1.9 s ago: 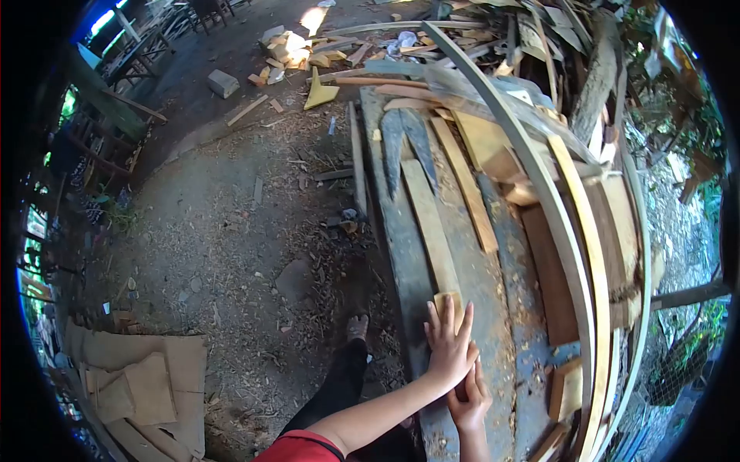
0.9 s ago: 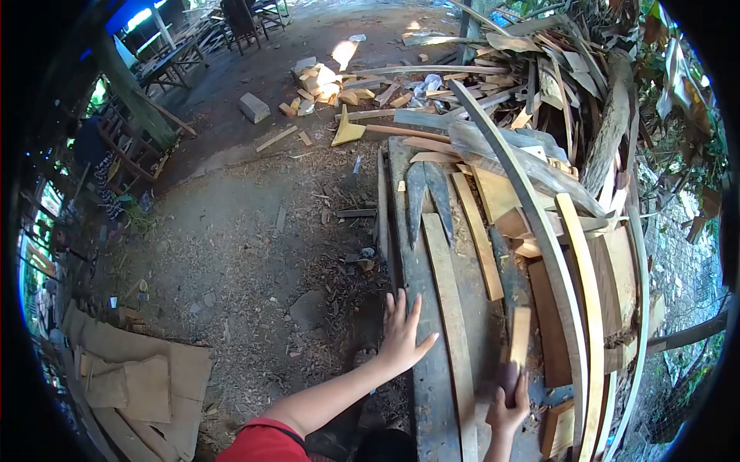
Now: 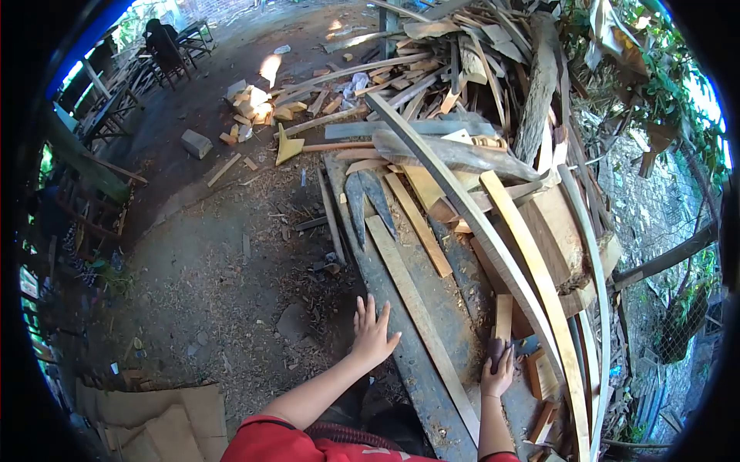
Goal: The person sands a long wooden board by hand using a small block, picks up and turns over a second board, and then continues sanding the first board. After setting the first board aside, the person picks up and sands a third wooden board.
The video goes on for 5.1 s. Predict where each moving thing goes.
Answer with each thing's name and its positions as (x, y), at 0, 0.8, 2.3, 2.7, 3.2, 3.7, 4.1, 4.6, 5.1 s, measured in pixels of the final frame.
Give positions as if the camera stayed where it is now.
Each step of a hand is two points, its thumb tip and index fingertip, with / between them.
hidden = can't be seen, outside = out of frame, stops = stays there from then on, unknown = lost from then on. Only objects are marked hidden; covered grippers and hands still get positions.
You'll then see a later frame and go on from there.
long flat wooden board with a reddish face: (423, 320) (423, 320) (422, 318) (417, 304) (420, 306) (423, 320) (423, 313) (421, 313) (424, 324)
left hand: (398, 333)/(385, 300) (259, 375)/(252, 374) (325, 322)/(323, 298) (390, 302)/(407, 277) (391, 305)/(406, 278) (395, 305)/(404, 280) (395, 305)/(401, 277) (393, 300)/(400, 276) (398, 285)/(399, 278)
right hand: (491, 361)/(509, 348) (475, 361)/(506, 344) (446, 361)/(444, 357) (432, 367)/(446, 345) (433, 366)/(449, 344) (437, 382)/(453, 358) (433, 372)/(449, 348) (435, 363)/(442, 349) (477, 346)/(512, 327)

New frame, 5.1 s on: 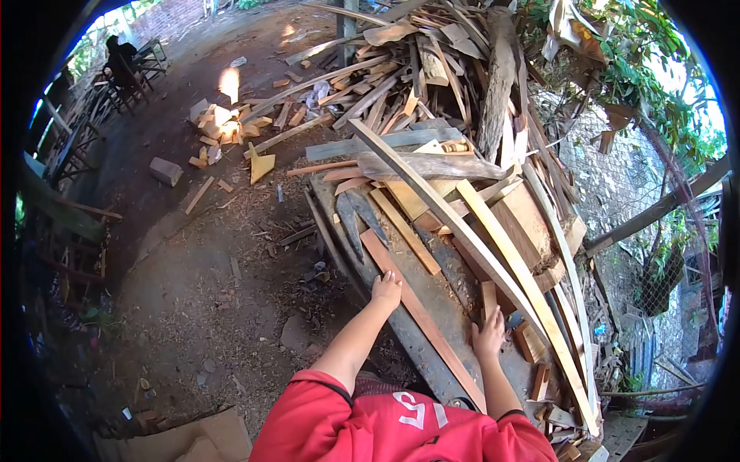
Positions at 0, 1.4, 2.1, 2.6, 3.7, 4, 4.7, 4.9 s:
small wooden sanding block: (491, 312) (457, 375) (366, 218) (464, 379) (428, 333) (462, 378) (349, 220) (412, 304)
long flat wooden board with a reddish face: (420, 315) (406, 299) stops
left hand: (399, 288)/(397, 282) (488, 391)/(487, 372) (378, 215)/(363, 197) (478, 372)/(471, 351) (437, 316)/(421, 294) (473, 369)/(462, 352) (353, 205)/(327, 184) (420, 288)/(405, 268)
right hand: (472, 328)/(498, 307) (468, 401)/(482, 384) (377, 249)/(393, 230) (467, 404)/(487, 387) (435, 357)/(450, 335) (464, 404)/(479, 385) (366, 247)/(373, 226) (422, 328)/(432, 306)

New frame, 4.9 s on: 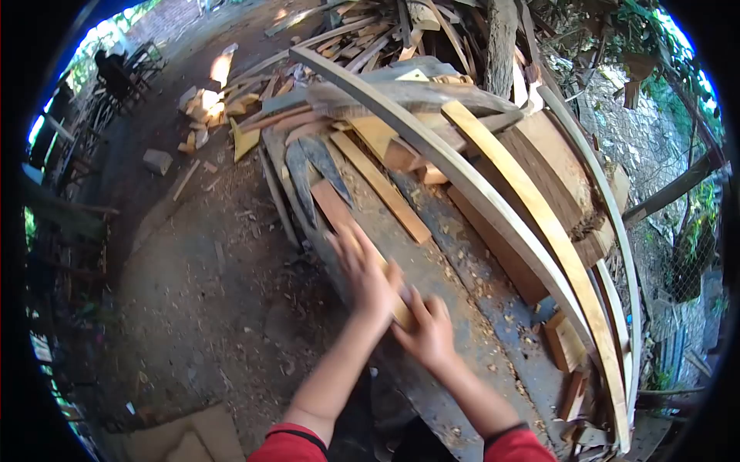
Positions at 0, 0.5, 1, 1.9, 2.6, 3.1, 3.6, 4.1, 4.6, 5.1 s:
small wooden sanding block: (385, 286) (427, 345) (301, 159) (346, 248) (433, 348) (404, 309) (302, 161) (461, 386) (322, 199) (326, 246)
left hand: (390, 260)/(352, 224) (437, 328)/(412, 299) (306, 136)/(271, 103) (350, 226)/(330, 191) (438, 333)/(424, 297) (410, 293)/(395, 255) (318, 149)/(292, 115) (469, 370)/(459, 341) (330, 184)/(306, 156) (339, 236)/(279, 222)
right hand: (394, 325)/(411, 289) (433, 383)/(451, 353) (312, 188)/(322, 162) (357, 288)/(365, 253) (436, 387)/(453, 357) (412, 349)/(421, 322) (317, 201)/(321, 175) (461, 415)/(471, 397) (328, 233)/(330, 206) (349, 288)/(352, 256)

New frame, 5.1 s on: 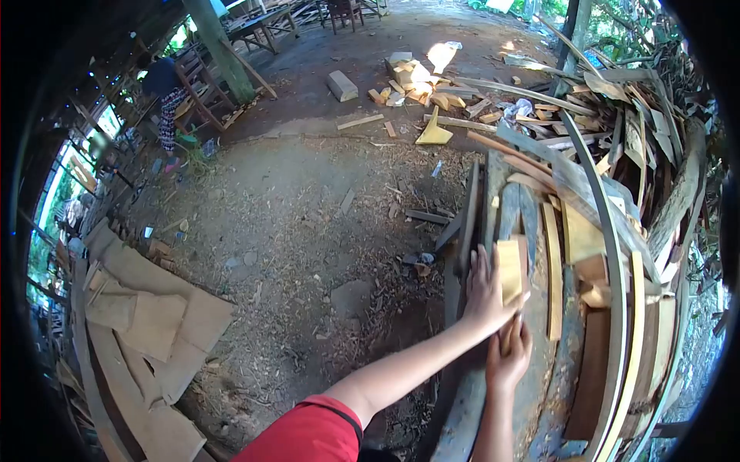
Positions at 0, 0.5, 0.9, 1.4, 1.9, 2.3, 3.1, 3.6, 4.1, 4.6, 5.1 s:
small wooden sanding block: (510, 295) (480, 450) (514, 272) (513, 340) (483, 442) (524, 262) outside (519, 213) (503, 376) (499, 404) (523, 197)
left hand: (524, 295)/(492, 247) (495, 449)/(504, 419) (526, 270)/(517, 228) (529, 331)/(525, 285) (500, 440)/(507, 407) (536, 260)/(529, 221) outside/(511, 443) (532, 216)/(519, 171) (518, 378)/(519, 335) (514, 407)/(522, 369) (538, 200)/(535, 165)
right hand: (496, 338)/(520, 318) outside (502, 304)/(530, 288) (498, 374)/(532, 353) outside/(492, 456) (511, 294)/(535, 275) outside (510, 245)/(532, 227) (485, 417)/(514, 395) (476, 438)/(509, 421) (522, 236)/(543, 215)

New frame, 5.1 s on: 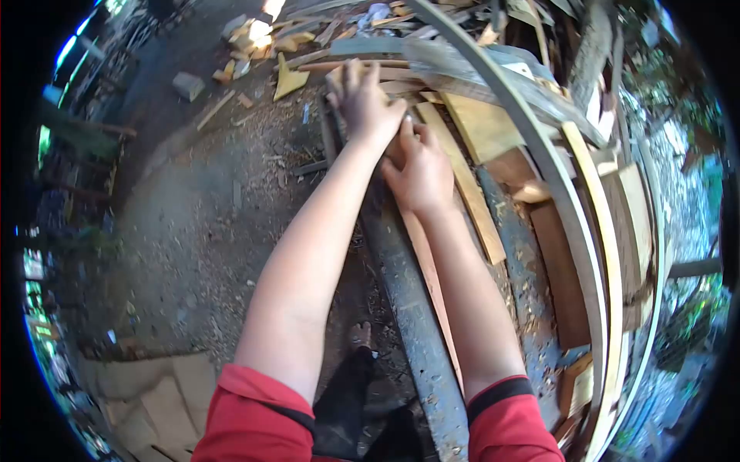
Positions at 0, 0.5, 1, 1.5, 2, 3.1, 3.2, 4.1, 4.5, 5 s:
small wooden sanding block: (372, 115) (475, 421) (428, 257) (450, 295) (470, 377) (481, 411) (476, 396) (467, 363) (471, 383) (361, 108)
left hand: (400, 108)/(376, 68) (491, 416)/(481, 391) (442, 246)/(413, 198) (463, 276)/(435, 225) (487, 373)/(470, 339) (497, 411)/(497, 384) (493, 395)/(490, 364) (482, 353)/(477, 319) (490, 380)/(497, 348) (379, 94)/(365, 60)
right hand: (391, 167)/(409, 127) (464, 449)/(488, 430) (423, 306)/(446, 274) (449, 343)/(476, 307) (460, 413)/(484, 390) (463, 442)/(486, 424) (461, 429)/(484, 409) (458, 398)/(479, 373) (460, 416)/(481, 394) (367, 142)/(378, 117)

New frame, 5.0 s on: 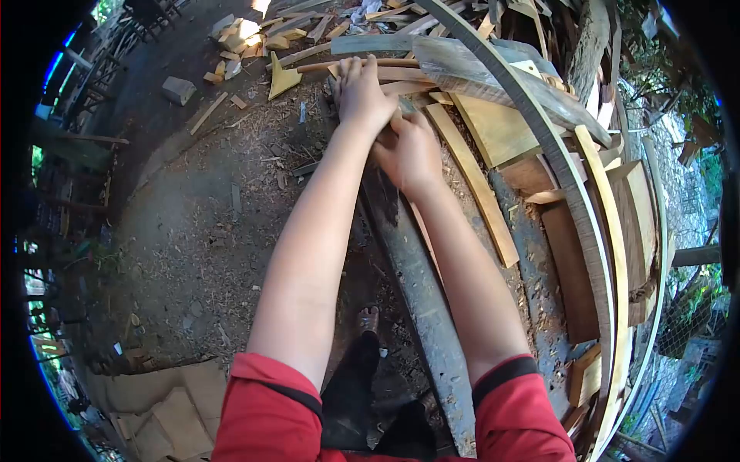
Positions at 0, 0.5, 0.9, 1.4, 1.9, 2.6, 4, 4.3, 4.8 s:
small wooden sanding block: (372, 113) (493, 400) (472, 329) (402, 112) (496, 400) (391, 119) (377, 125) (459, 325) (492, 379)
left hand: (390, 97)/(373, 61) (510, 394)/(518, 368) (491, 322)/(491, 284) (415, 103)/(392, 43) (511, 396)/(519, 370) (409, 109)/(391, 55) (401, 113)/(392, 81) (479, 318)/(484, 287) (511, 379)/(521, 355)
right hand: (382, 151)/(392, 124) (484, 431)/(503, 410) (470, 371)/(487, 343) (409, 165)/(420, 127) (484, 430)/(503, 411) (399, 160)/(414, 130) (387, 171)/(404, 136) (463, 374)/(478, 345) (482, 414)/(502, 392)

